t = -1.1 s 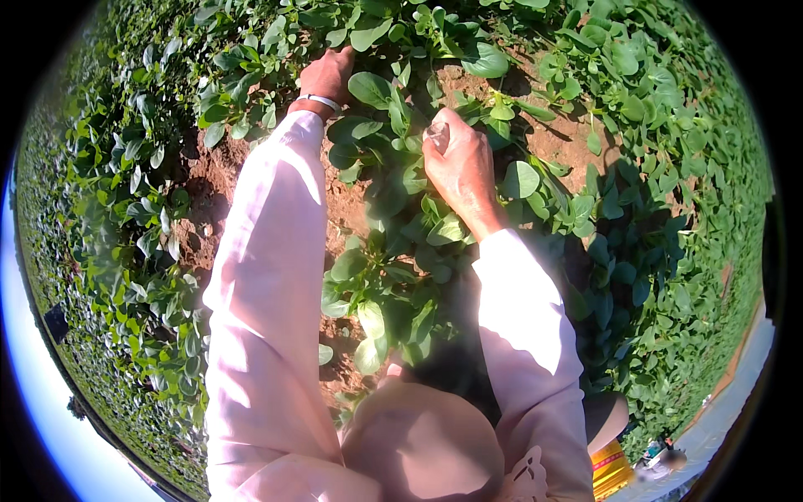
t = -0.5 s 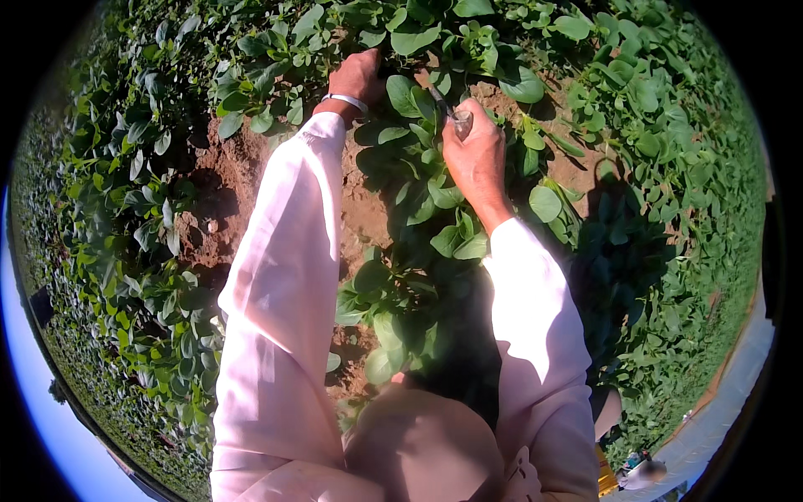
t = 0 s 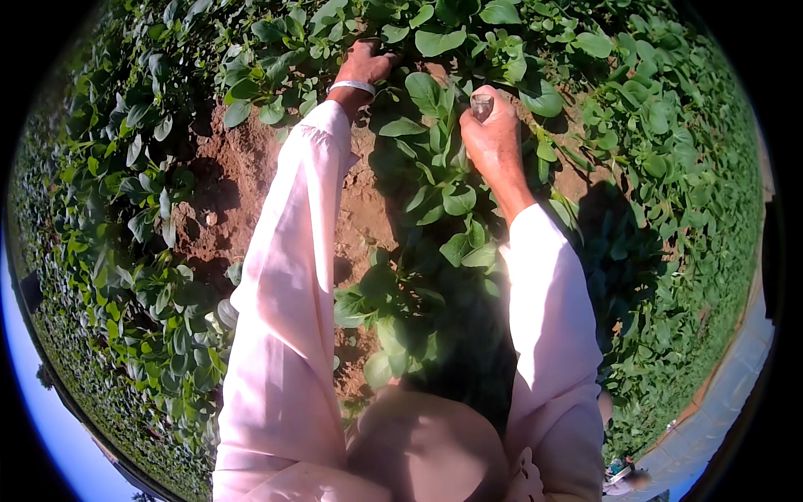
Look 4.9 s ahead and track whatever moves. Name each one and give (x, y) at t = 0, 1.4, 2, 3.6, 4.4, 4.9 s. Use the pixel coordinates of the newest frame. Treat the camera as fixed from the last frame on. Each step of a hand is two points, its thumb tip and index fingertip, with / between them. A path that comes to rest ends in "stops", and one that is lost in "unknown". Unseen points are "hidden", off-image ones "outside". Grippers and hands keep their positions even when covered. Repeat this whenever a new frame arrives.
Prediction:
narrow metal weeding tool: (477, 100) (392, 99) (384, 92) (344, 131) (398, 149) (365, 81)
bunch of thin weeds: hidden (371, 103) (355, 72) (306, 97) (318, 105) (331, 91)
left hand: (401, 56)/(382, 49) (354, 139)/(364, 106) (340, 74)/(342, 68) (294, 109)/(291, 99) (307, 114)/(289, 107) (332, 109)/(340, 84)
right hand: (465, 111)/(471, 112) (405, 121)/(416, 118) (390, 104)/(397, 102) (365, 150)/(374, 146) (403, 161)/(411, 159) (371, 93)/(381, 91)

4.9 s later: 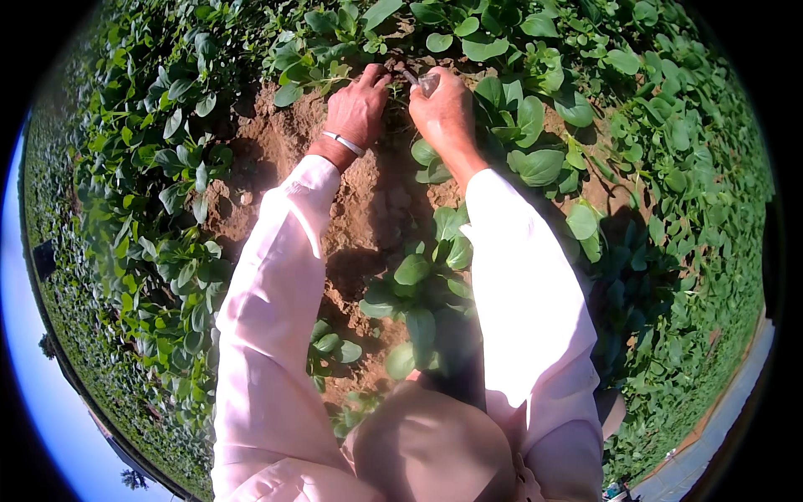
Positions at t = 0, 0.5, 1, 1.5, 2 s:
narrow metal weeding tool: (412, 78) (440, 98) (538, 182) (555, 259) (605, 351)
bunch of thin weeds: (376, 85) (365, 68) (438, 179) (371, 244) (254, 186)
left hand: (376, 103)/(386, 80) (355, 86)/(361, 64) (412, 193)/(428, 156) (347, 260)/(351, 237) (254, 210)/(242, 193)
right hand: (417, 90)/(426, 90) (452, 120)/(463, 121) (541, 210)/(552, 224) (563, 297)/(570, 314) (599, 385)/(598, 403)

